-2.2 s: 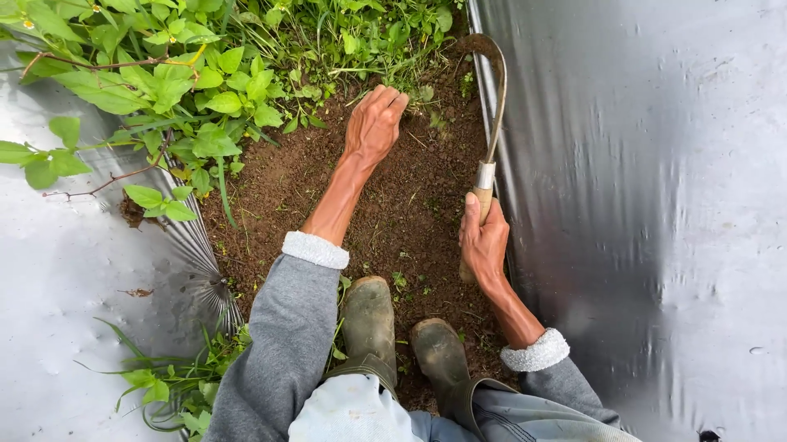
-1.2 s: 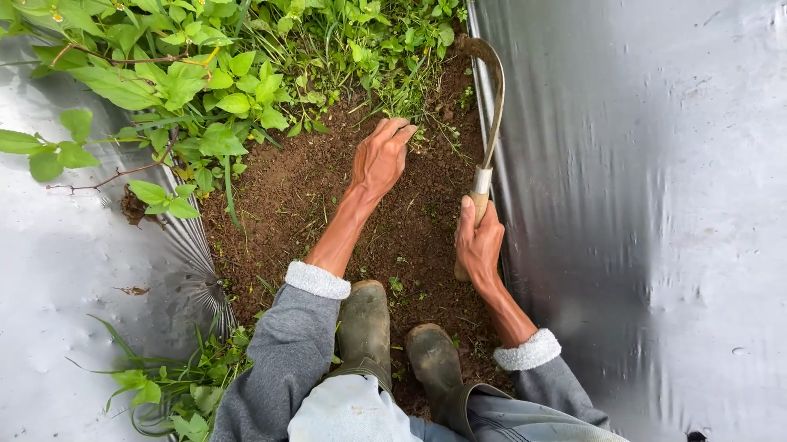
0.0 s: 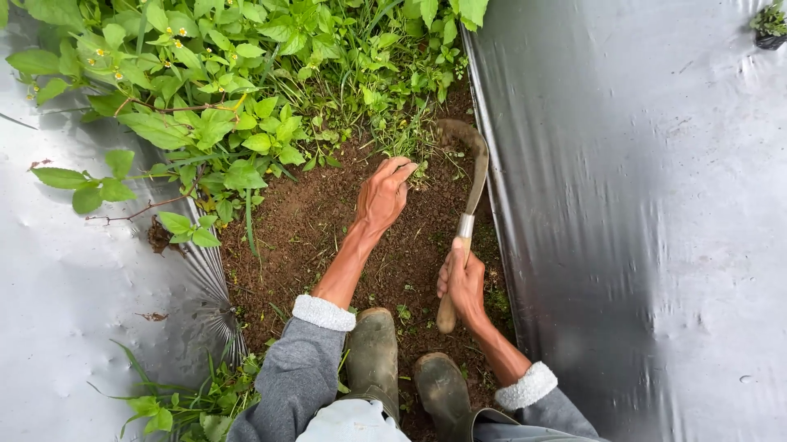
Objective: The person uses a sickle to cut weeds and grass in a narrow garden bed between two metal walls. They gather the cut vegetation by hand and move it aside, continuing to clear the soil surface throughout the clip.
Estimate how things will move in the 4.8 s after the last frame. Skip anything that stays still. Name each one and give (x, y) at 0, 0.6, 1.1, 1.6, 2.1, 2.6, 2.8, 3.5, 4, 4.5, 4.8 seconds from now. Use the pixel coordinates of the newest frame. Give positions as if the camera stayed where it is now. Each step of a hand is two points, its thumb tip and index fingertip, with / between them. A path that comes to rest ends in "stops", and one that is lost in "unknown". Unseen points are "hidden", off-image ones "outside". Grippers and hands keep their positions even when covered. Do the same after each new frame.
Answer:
curved sickle with wooden handle: (469, 212) (475, 204) (484, 173) (452, 163) (458, 174) (472, 141) (460, 150) (464, 124) (462, 165) (471, 149) (461, 181)
bunch of cut green weeds: (405, 142) (400, 148) (399, 128) (369, 125) (358, 133) (373, 133) (376, 130) (363, 140) stops
left hand: (398, 182)/(415, 171) (395, 186)/(411, 174) (404, 182)/(426, 160) (377, 162)/(390, 158) (363, 174)/(378, 172) (373, 178)/(383, 177) (379, 176)/(395, 168) (370, 189)/(383, 170) (371, 197)/(384, 174) (359, 193)/(371, 175) (360, 192)/(367, 186)
right hand: (457, 247)/(446, 263) (460, 237)/(447, 255) (460, 209)/(456, 229) (432, 193)/(433, 215) (436, 206)/(440, 220) (452, 185)/(455, 194) (446, 189)/(450, 196) (444, 171)/(447, 177) (444, 198)/(446, 206) (448, 187)/(450, 193) (444, 216)/(447, 224)

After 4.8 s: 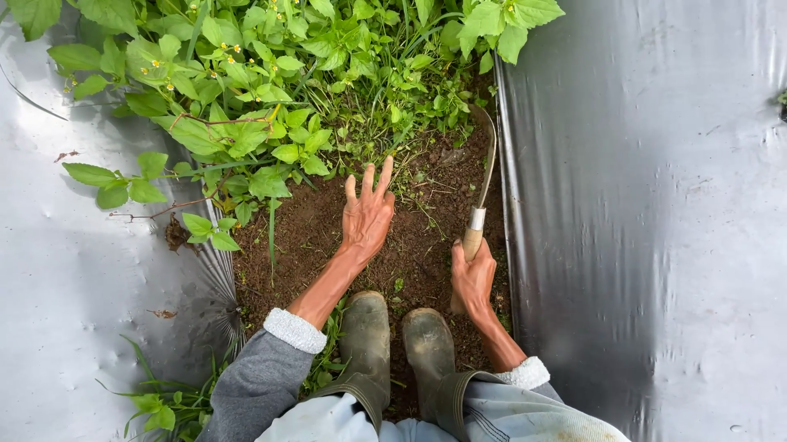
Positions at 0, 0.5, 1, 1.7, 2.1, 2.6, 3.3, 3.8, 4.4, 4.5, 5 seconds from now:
curved sickle with wooden handle: (480, 206) (502, 183) (489, 178) (495, 178) (488, 201) (482, 189) (476, 165) (464, 175) (447, 170) (451, 187) (459, 175)
left hand: (379, 207)/(386, 202) (392, 216)/(404, 205) stops
right hand: (460, 240)/(461, 247) (477, 216)/(480, 227) (473, 216)/(477, 223) (477, 217)/(485, 224) (469, 235)/(473, 243) (457, 229)/(460, 236) (446, 204)/(446, 213) (453, 195)/(437, 218) (447, 193)/(428, 216) (447, 208)/(429, 232) (451, 200)/(431, 222)

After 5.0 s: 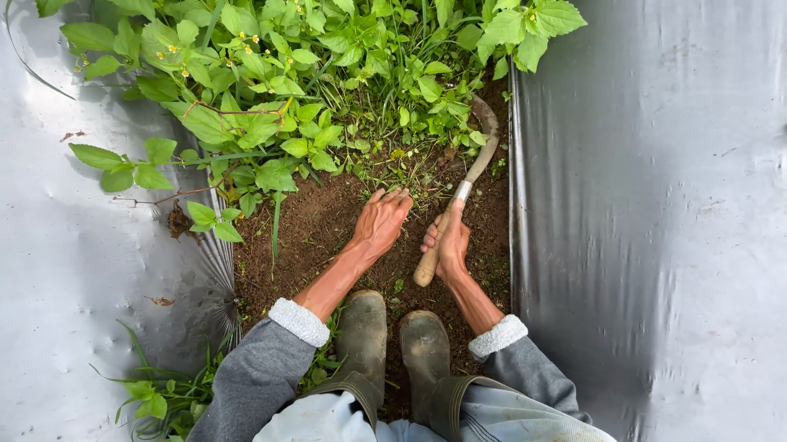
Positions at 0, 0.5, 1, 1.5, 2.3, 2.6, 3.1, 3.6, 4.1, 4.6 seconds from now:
curved sickle with wooden handle: (467, 182) (454, 189) (455, 215) (469, 197) (471, 193) (451, 226) (487, 207) (482, 211) (477, 234) (506, 221)
bunch of cut green weeds: (405, 166) (405, 166) (405, 166) (405, 166) (405, 166) (402, 154) (413, 166) (393, 199) stops
left hand: (393, 215)/(408, 205) (394, 213)/(407, 206) (395, 214)/(407, 206) (398, 213)/(408, 206) (395, 212)/(407, 205) (401, 193)/(425, 179) (413, 193)/(440, 165) (362, 221)/(385, 214) (397, 215)/(449, 185) (380, 213)/(396, 202)
right hand: (458, 207)/(436, 227) (450, 216)/(430, 238) (451, 238)/(434, 261) (460, 221)/(439, 241) (465, 216)/(445, 238) (447, 251)/(437, 277) (478, 234)/(460, 255) (473, 246)/(456, 265) (473, 262)/(462, 283) (493, 258)/(480, 281)

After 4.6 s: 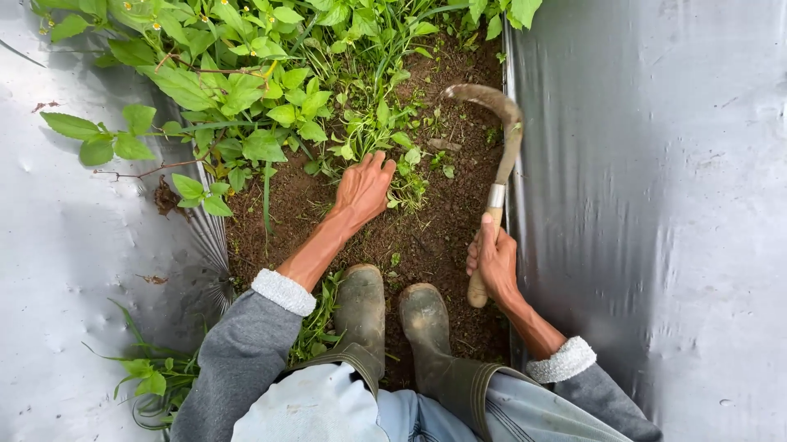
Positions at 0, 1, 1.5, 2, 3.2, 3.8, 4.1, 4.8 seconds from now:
curved sickle with wooden handle: (499, 184) (440, 193) (468, 172) (440, 190) (437, 177) (425, 177) (419, 180) (424, 170)
bunch of cut green weeds: (387, 166) (381, 173) (374, 171) (358, 170) stops
left hand: (371, 183)/(387, 172) (370, 204)/(383, 182) (370, 206)/(383, 182) (367, 207)/(381, 185) (356, 210)/(368, 192) stops
right hand: (487, 223)/(474, 247) (444, 219)/(433, 243) (452, 208)/(439, 231) (440, 219)/(432, 242) (436, 208)/(431, 232) (427, 209)/(423, 234) (423, 212)/(418, 236) (421, 200)/(414, 225)

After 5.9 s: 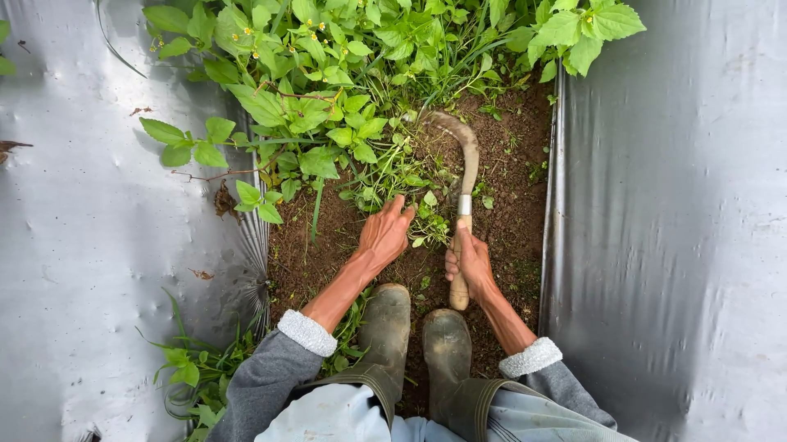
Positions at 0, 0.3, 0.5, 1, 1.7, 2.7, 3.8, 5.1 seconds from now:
curved sickle with wooden handle: (466, 195) (462, 198) (444, 216) (477, 203) (517, 212) (514, 195) (475, 186) (503, 167)
bunch of cut green weeds: (403, 194) (403, 194) (403, 194) (403, 194) (403, 210) (377, 243) (389, 243) (389, 243)
left hand: (391, 229)/(408, 214) (391, 227)/(409, 214) (390, 227)/(408, 214) (391, 229)/(407, 212) (392, 210)/(416, 196) (357, 257)/(374, 223) (394, 281)/(398, 212) (391, 278)/(398, 211)
right hand: (457, 226)/(450, 250) (455, 228)/(450, 253) (447, 239)/(446, 263) (467, 234)/(459, 258) (504, 245)/(491, 267) (496, 221)/(478, 241) (468, 213)/(452, 234) (485, 195)/(466, 212)

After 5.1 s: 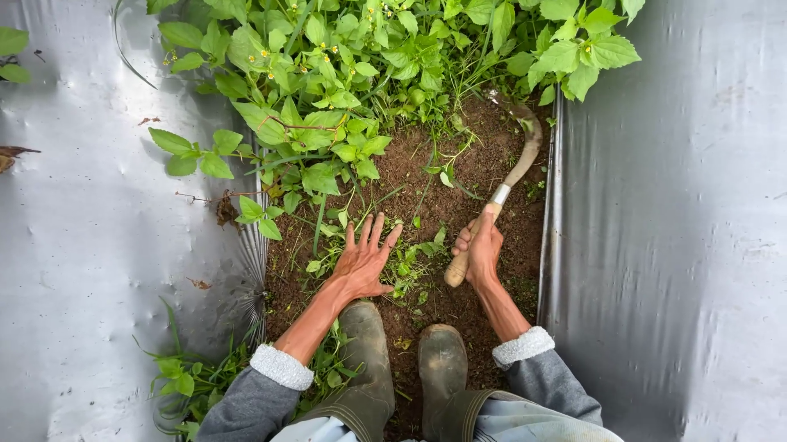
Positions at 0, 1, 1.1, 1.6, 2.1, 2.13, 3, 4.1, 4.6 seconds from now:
curved sickle with wooden handle: (504, 185) (500, 189) (488, 181) (477, 194) (471, 204) (465, 211) (494, 206) (462, 207) (467, 198)
right hand: (486, 213)/(468, 229) (482, 214)/(464, 233) (476, 212)/(460, 231) (470, 224)/(457, 245) (470, 231)/(458, 252) (464, 237)/(454, 260) (475, 234)/(459, 255) (461, 234)/(452, 258) (462, 225)/(451, 249)

